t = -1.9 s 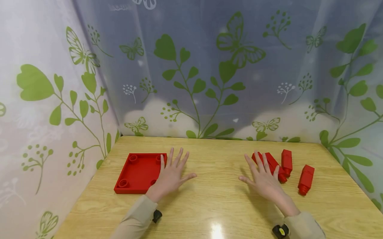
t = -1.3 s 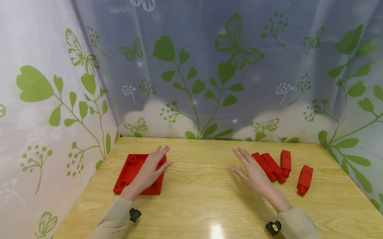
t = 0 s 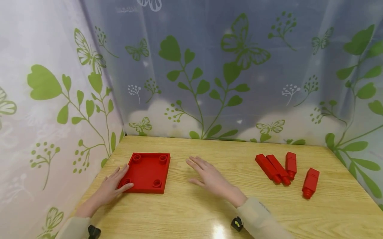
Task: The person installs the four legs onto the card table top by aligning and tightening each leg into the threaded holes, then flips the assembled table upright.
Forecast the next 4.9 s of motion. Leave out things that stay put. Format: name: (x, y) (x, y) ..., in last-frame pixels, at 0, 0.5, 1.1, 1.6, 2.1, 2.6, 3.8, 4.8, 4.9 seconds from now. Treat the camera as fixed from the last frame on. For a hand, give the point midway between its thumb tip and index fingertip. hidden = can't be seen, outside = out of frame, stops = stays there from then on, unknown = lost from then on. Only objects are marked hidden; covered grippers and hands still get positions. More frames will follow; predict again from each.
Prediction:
red square table top: (145, 173) (146, 173) (154, 174) (160, 174) (168, 174) (175, 174) (196, 175) (218, 175) (220, 175)
left hand: (135, 172) (135, 173) (144, 174) (149, 174) (155, 174) (161, 174) unknown
right hand: (188, 167) (176, 171) (169, 177) (175, 177) (182, 177) (191, 177) (212, 177) (232, 178) (234, 178)

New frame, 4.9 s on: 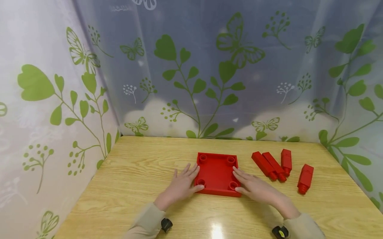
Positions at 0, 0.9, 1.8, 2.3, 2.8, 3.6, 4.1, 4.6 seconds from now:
red table leg: (264, 165) (264, 165) (263, 165) (260, 164) (256, 158) (231, 141) (215, 143) (210, 147)
right hand: (231, 176) (240, 170) (253, 151) (251, 158) (248, 149) (229, 134) (214, 136) (209, 140)

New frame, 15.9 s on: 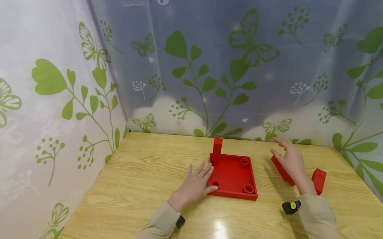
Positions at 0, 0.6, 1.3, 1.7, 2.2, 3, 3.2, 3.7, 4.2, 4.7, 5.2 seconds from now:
red table leg: (282, 169) (283, 169) (281, 168) (276, 160) (267, 151) (251, 149) (250, 149) (248, 149) (247, 151) stops
right hand: (267, 143) (273, 156) (274, 160) (269, 152) (263, 142) (249, 142) (247, 141) (246, 141) (246, 144) (243, 146) (243, 145)

